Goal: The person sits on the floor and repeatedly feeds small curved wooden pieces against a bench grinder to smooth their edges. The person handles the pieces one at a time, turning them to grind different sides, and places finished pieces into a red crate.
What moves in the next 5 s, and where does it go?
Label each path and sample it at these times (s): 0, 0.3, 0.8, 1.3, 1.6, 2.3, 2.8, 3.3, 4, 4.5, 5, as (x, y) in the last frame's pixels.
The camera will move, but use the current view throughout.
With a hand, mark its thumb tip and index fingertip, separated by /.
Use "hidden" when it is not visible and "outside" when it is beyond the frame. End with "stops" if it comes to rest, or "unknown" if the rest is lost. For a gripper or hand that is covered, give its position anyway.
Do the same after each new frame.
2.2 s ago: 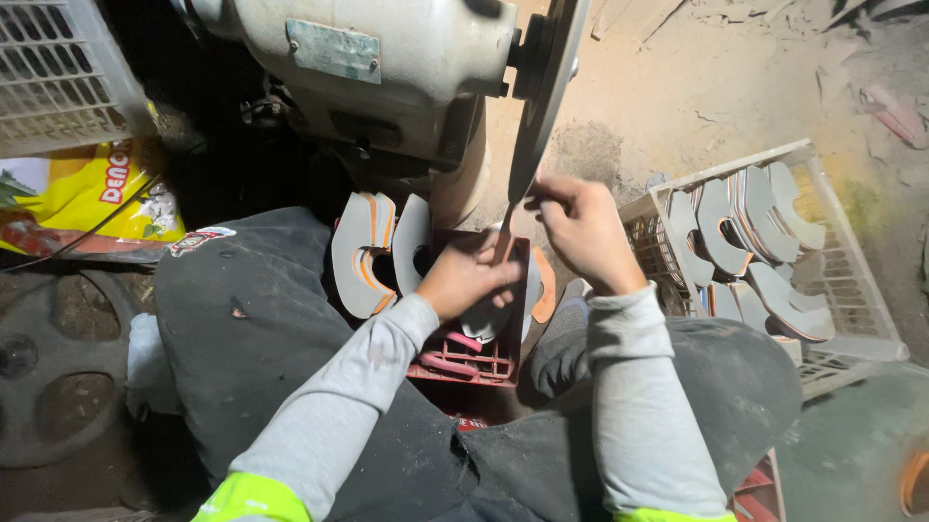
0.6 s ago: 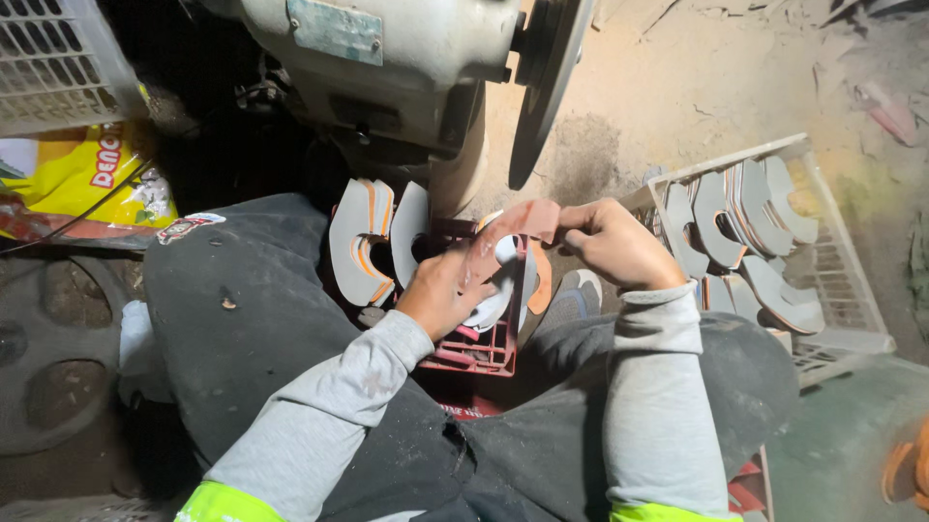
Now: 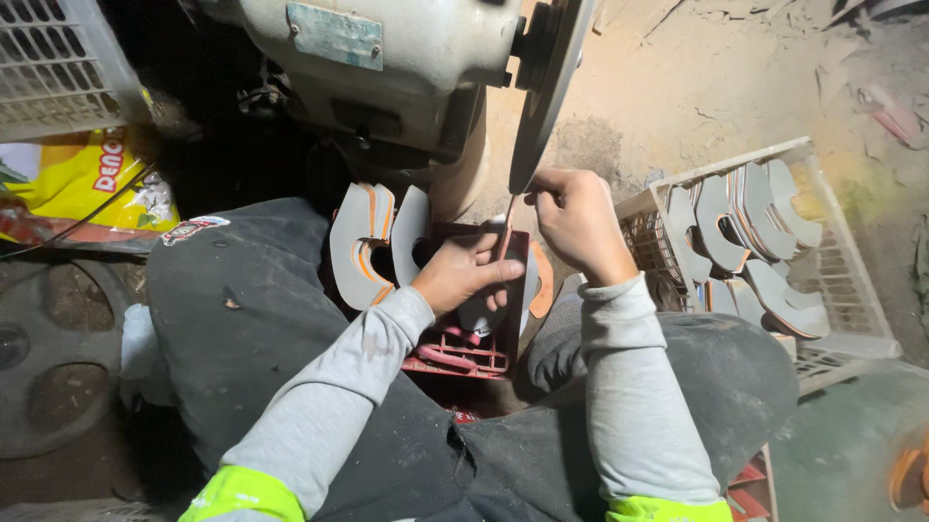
reddish-brown curved piece: (507, 232) (506, 230) (510, 266) (542, 195) (516, 212) (519, 237) (515, 208) (517, 245) (497, 306) stops
gray and white curved piece: (406, 239) (406, 239) (406, 239) (406, 239) (406, 239) (406, 239) (406, 239) (406, 239) (406, 239) (419, 224) (521, 263)
left hand: (517, 270)/(522, 255) (510, 274)/(517, 254) (485, 285)/(491, 243) (537, 276)/(527, 237) (520, 244)/(521, 222) (484, 296)/(488, 257) (515, 246)/(522, 220) (471, 284)/(480, 266) (405, 265)/(423, 250) (424, 285)/(436, 266) (481, 297)/(490, 229)
right hand: (547, 193)/(525, 178) (539, 198)/(525, 187) (538, 260)/(533, 251) (540, 220)/(553, 221) (543, 180)/(529, 162) (560, 246)/(534, 228) (540, 177)/(523, 156) (541, 259)/(531, 242) (547, 240)/(558, 225) (520, 254)/(522, 242) (540, 264)/(541, 242)

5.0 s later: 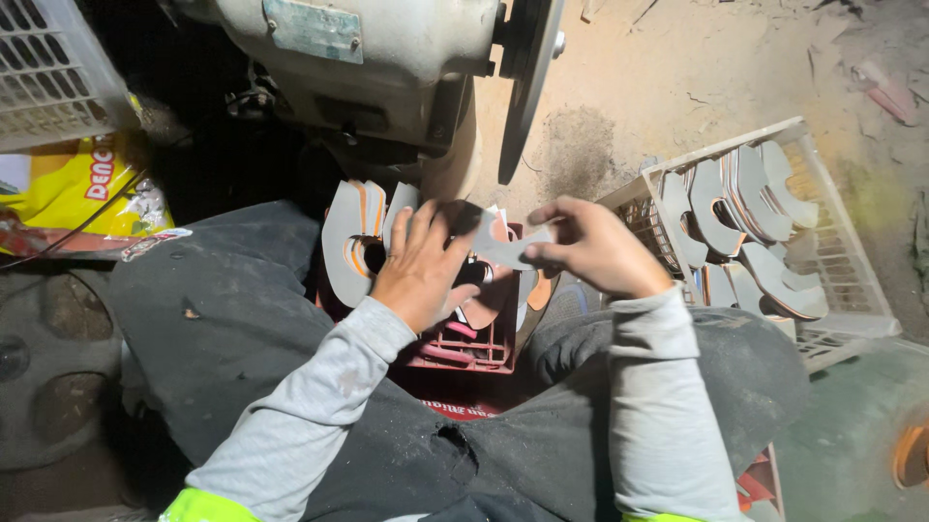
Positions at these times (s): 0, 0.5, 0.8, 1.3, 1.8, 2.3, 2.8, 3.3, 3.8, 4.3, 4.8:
gray and white curved piece: (501, 249) (521, 257) (525, 221) (519, 177) (524, 213) (512, 177) (524, 206) (511, 181) (521, 213) (514, 186) (526, 251)
left hand: (472, 289)/(477, 220) (479, 290)/(482, 233) (498, 277)/(494, 231) (516, 229)/(521, 219) (502, 276)/(493, 234) (518, 224)/(511, 222) (513, 270)/(507, 250) (513, 230)/(504, 223) (511, 277)/(500, 260) (511, 241)/(504, 235) (537, 333)/(515, 294)
right hand: (529, 253)/(530, 231) (570, 212)/(564, 191) (563, 174)/(556, 178) (547, 158)/(523, 123) (563, 199)/(541, 181) (537, 162)/(519, 141) (550, 193)/(534, 169) (533, 178)/(510, 138) (553, 205)/(529, 184) (529, 185)/(511, 154) (545, 271)/(530, 232)

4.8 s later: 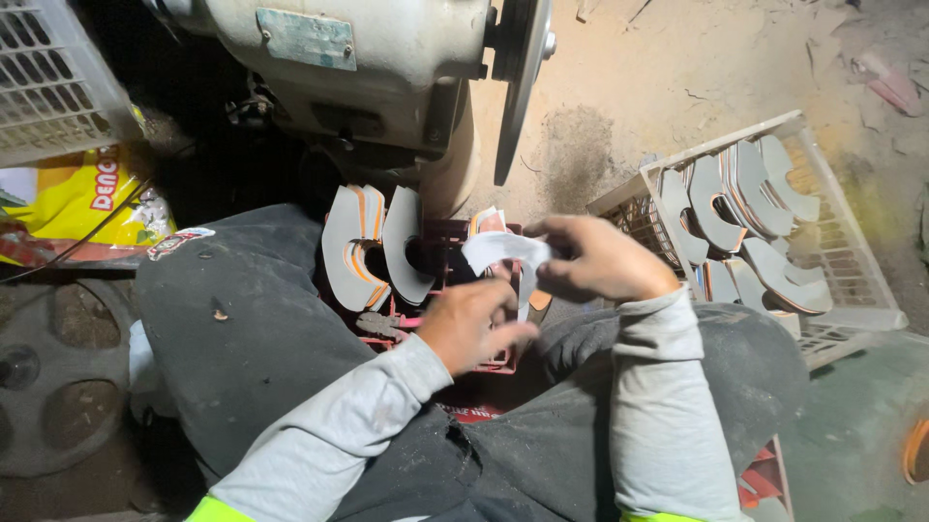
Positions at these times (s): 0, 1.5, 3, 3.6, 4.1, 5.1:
gray and white curved piece: (515, 251) (504, 201) (495, 213) (493, 210) (494, 201) (495, 199)
left hand: (535, 332)/(512, 293) (518, 275)/(508, 222) (506, 285)/(500, 229) (506, 293)/(500, 242) (506, 235)/(501, 213) (507, 229)/(503, 217)
right hand: (542, 270)/(526, 231) (541, 184)/(521, 180) (533, 206)/(512, 193) (528, 205)/(511, 190) (525, 162)/(505, 146) (528, 158)/(507, 142)

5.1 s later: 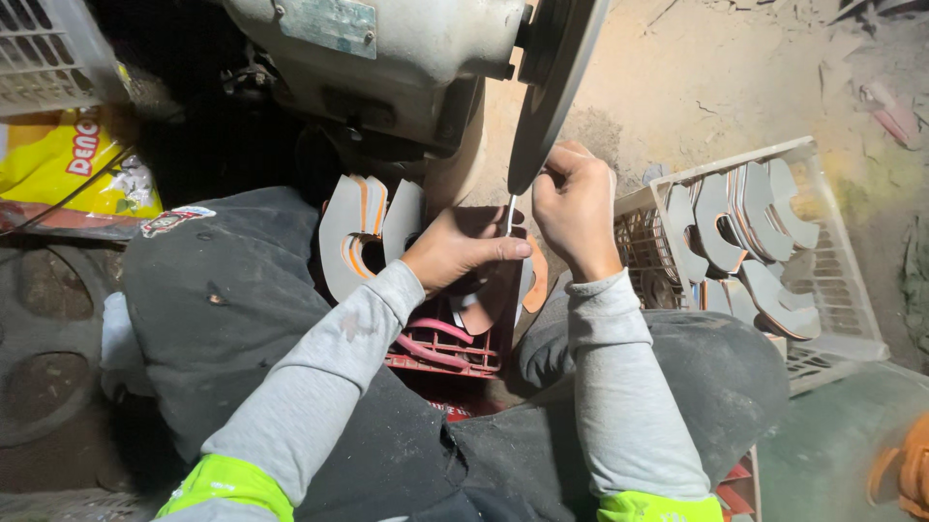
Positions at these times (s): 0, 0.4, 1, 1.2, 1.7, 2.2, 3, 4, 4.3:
gray and white curved piece: (511, 215) (517, 246) (544, 210) (530, 210) (517, 213) (528, 238) (539, 247) (532, 235) (513, 214)
left hand: (523, 249)/(517, 233) (475, 302)/(480, 249) (534, 284)/(517, 234) (520, 265)/(521, 239) (515, 250)/(517, 243) (506, 299)/(506, 265) (484, 297)/(490, 240) (511, 286)/(509, 262) (523, 242)/(525, 243)
right hand: (549, 175)/(529, 156) (586, 212)/(552, 205) (545, 229)/(564, 226) (544, 209)/(539, 192) (547, 195)/(527, 155) (570, 231)/(550, 210) (585, 243)/(564, 226) (580, 222)/(565, 199) (551, 188)/(534, 149)

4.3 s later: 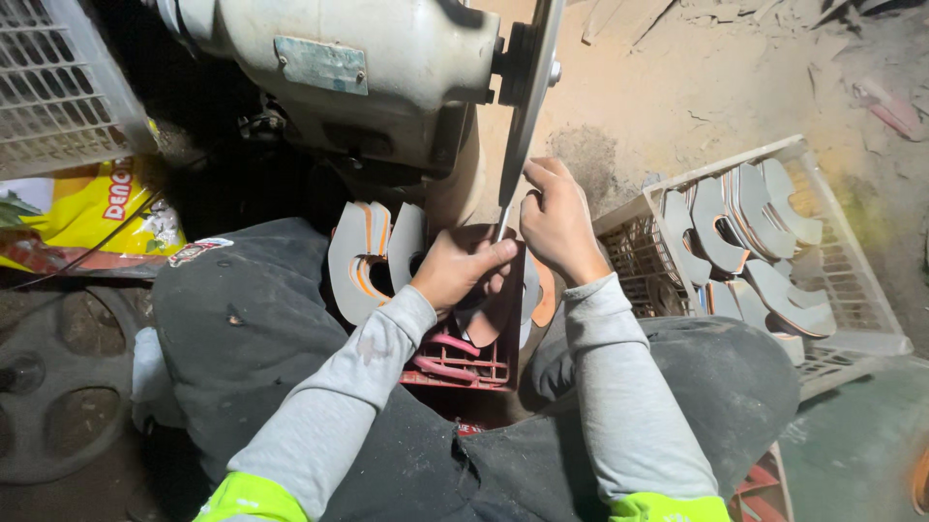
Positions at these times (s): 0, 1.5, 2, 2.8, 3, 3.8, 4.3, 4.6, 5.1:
gray and white curved piece: (502, 223) (504, 238) (477, 286) (481, 288) (491, 319) stops
gray curved piece: (404, 251) (404, 251) (404, 251) (404, 251) (391, 256) (476, 273) (519, 245) (507, 225) (505, 230)
left hand: (514, 248)/(516, 250) (510, 298)/(507, 289) (468, 302)/(473, 294) (374, 213)/(363, 195) (368, 209)/(360, 195) (441, 300)/(444, 275) (502, 303)/(493, 259) (513, 255)/(517, 238) (508, 288)/(512, 258)
right hand: (535, 196)/(518, 162) (533, 237)/(514, 199) (515, 290)/(510, 264) (488, 273)/(507, 271) (420, 295)/(432, 280) (465, 299)/(488, 251) (539, 230)/(536, 220) (535, 190)/(522, 159) (544, 218)/(518, 187)

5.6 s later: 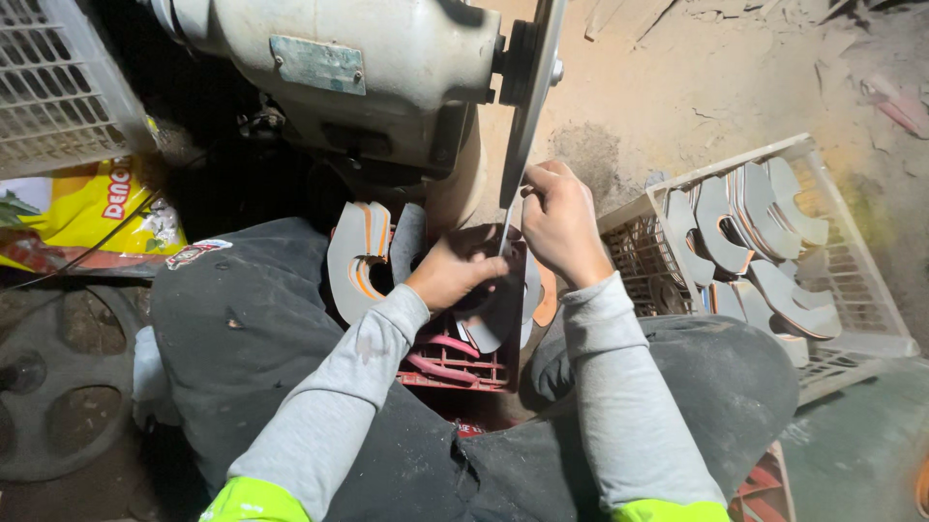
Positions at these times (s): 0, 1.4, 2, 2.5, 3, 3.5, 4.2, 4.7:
gray curved piece: (505, 232) (502, 255) (506, 213) (524, 239) (508, 226) (526, 224) (506, 253) (515, 217)
left hand: (508, 267)/(511, 244) (496, 317)/(496, 279) (509, 245)/(513, 230) (497, 304)/(494, 263) (504, 267)/(511, 240) (508, 298)/(503, 257) (494, 324)/(499, 285) (511, 261)/(514, 230)
right hand: (538, 193)/(520, 174) (530, 250)/(509, 237) (524, 185)/(508, 160) (560, 241)/(531, 223) (524, 216)/(507, 179) (548, 226)/(532, 210) (532, 278)/(510, 247) (531, 197)/(514, 167)

